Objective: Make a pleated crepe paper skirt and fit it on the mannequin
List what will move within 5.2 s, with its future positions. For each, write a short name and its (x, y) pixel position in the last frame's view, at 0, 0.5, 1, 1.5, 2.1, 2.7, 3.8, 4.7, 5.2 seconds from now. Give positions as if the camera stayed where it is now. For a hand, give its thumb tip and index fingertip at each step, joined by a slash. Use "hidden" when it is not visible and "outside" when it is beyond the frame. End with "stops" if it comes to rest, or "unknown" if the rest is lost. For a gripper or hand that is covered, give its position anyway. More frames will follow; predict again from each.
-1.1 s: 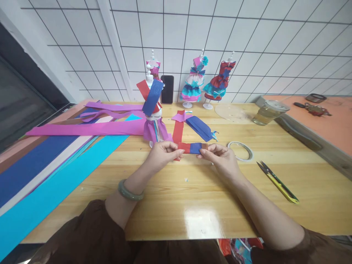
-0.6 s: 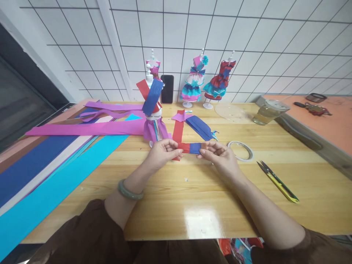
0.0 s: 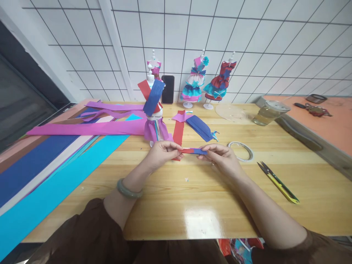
multicolored pleated crepe paper piece: (193, 151) (192, 152) (192, 151) (192, 150) (193, 148) (191, 150) (186, 156) (187, 158) (187, 159)
left hand: (182, 152)/(183, 150) (182, 153)/(182, 152) (184, 153)/(183, 152) (184, 154)/(182, 153) (184, 154)/(181, 153) (182, 152)/(175, 146) (186, 161)/(189, 150) (182, 158)/(187, 150) (184, 161)/(189, 150)
right hand: (206, 151)/(204, 150) (206, 152)/(204, 152) (202, 156)/(201, 151) (202, 152)/(202, 153) (205, 150)/(207, 149) (203, 151)/(202, 147) (195, 158)/(191, 155) (188, 172)/(188, 145) (191, 161)/(187, 150)

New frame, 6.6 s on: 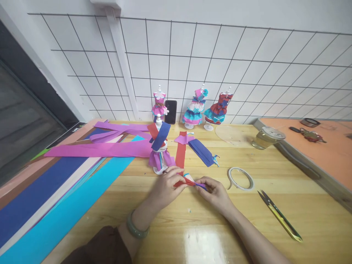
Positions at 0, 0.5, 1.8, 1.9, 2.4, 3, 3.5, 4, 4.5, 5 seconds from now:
multicolored pleated crepe paper piece: (191, 183) (192, 184) (186, 187) (187, 187) (190, 187) (189, 191) (190, 188) (194, 179) (190, 179) (190, 183)
left hand: (185, 184)/(187, 184) (183, 179)/(184, 172) (185, 188)/(185, 191) (185, 188)/(184, 190) (184, 189)/(184, 189) (188, 192)/(190, 191) (186, 188)/(189, 180) (197, 194)/(194, 189) (191, 181)/(192, 191) (190, 182)/(192, 189)
right hand: (197, 187)/(194, 186) (198, 189)/(194, 187) (195, 192)/(189, 187) (196, 192)/(189, 188) (195, 196)/(193, 174) (194, 194)/(189, 190) (195, 192)/(191, 190) (199, 186)/(197, 184) (193, 190)/(192, 188) (193, 185)/(194, 184)

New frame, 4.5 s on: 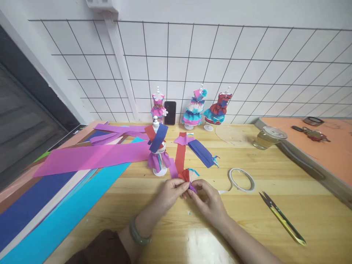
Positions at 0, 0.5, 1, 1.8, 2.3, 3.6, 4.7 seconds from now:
multicolored pleated crepe paper piece: (189, 181) (189, 184) (189, 185) (187, 186) (186, 186) (176, 174) (156, 153)
left hand: (190, 183)/(191, 192) (189, 184)/(192, 191) (189, 185)/(192, 193) (189, 185)/(190, 193) (188, 186)/(187, 194) (171, 176)/(176, 183) (150, 158)/(155, 158)
right hand: (192, 192)/(191, 190) (192, 186)/(193, 185) (192, 188)/(192, 186) (192, 190)/(187, 187) (191, 192)/(184, 188) (178, 179)/(178, 193) (161, 158)/(163, 159)

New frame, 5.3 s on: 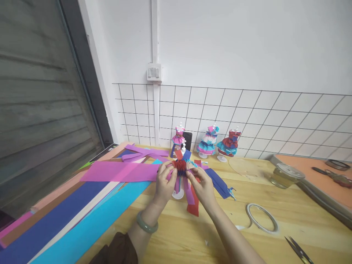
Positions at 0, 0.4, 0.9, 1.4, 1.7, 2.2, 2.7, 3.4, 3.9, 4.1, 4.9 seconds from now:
multicolored pleated crepe paper piece: (181, 169) (182, 169) (182, 168) (181, 170) (180, 170) (182, 167) (181, 168) (180, 173) (176, 176) (173, 175) (170, 182)
left hand: (176, 171)/(178, 168) (175, 169)/(177, 169) (175, 168)/(176, 165) (171, 170)/(173, 165) (181, 177)/(174, 164) (178, 171)/(173, 160) (180, 174)/(170, 160) (174, 179)/(170, 170) (177, 183)/(172, 173) (174, 181)/(169, 173) (171, 183)/(163, 165)
right hand: (189, 173)/(187, 173) (189, 171)/(188, 173) (190, 171)/(188, 171) (189, 172)/(189, 174) (188, 172)/(188, 174) (191, 171)/(188, 171) (190, 172)/(188, 168) (181, 182)/(181, 180) (178, 185)/(175, 180) (176, 187)/(173, 181) (174, 191)/(171, 183)

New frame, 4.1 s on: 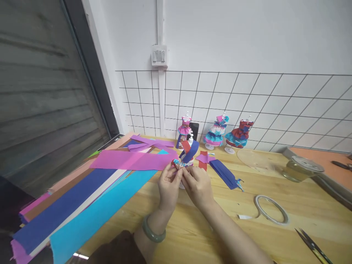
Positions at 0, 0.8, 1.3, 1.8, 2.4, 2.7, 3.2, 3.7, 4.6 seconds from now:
multicolored pleated crepe paper piece: (180, 164) (177, 170) (176, 171) (178, 172) (180, 176) (179, 176) (178, 176) (177, 176) (185, 183)
left hand: (181, 170)/(176, 162) (178, 172)/(169, 154) (179, 171)/(169, 154) (181, 172)/(174, 157) (176, 167)/(172, 155) (175, 166)/(168, 154) (172, 165)/(166, 155) (171, 164)/(167, 156) (169, 162)/(175, 158)
right hand: (182, 175)/(180, 170) (181, 179)/(178, 171) (183, 178)/(181, 180) (180, 178)/(178, 182) (179, 179)/(184, 190) (180, 181)/(185, 192) (180, 182)/(184, 192) (180, 183)/(184, 194) (183, 180)/(184, 190)

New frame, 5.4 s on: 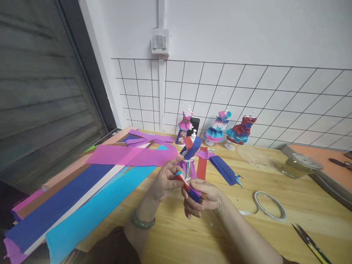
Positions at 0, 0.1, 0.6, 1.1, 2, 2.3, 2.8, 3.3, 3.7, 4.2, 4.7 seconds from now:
multicolored pleated crepe paper piece: (189, 188) (189, 186) (186, 183) (185, 185) (204, 192) (218, 187) (225, 188) (227, 193) stops
left hand: (184, 183)/(183, 157) (182, 181)/(180, 156) (180, 177)/(176, 151) (177, 173)/(176, 153) (194, 183)/(193, 167) (188, 171)/(187, 164) (175, 163)/(172, 156) (173, 163)/(173, 161) (164, 161)/(175, 164) (188, 160)/(180, 144) (188, 153)/(188, 147)
right hand: (191, 182)/(188, 197) (191, 180)/(188, 196) (186, 182)/(189, 193) (191, 189)/(198, 205) (196, 197)/(191, 194) (214, 194)/(209, 196) (222, 192)/(224, 197) (243, 185)/(241, 191) (215, 175)/(210, 175) (194, 156)/(193, 144) (194, 153)/(190, 147)

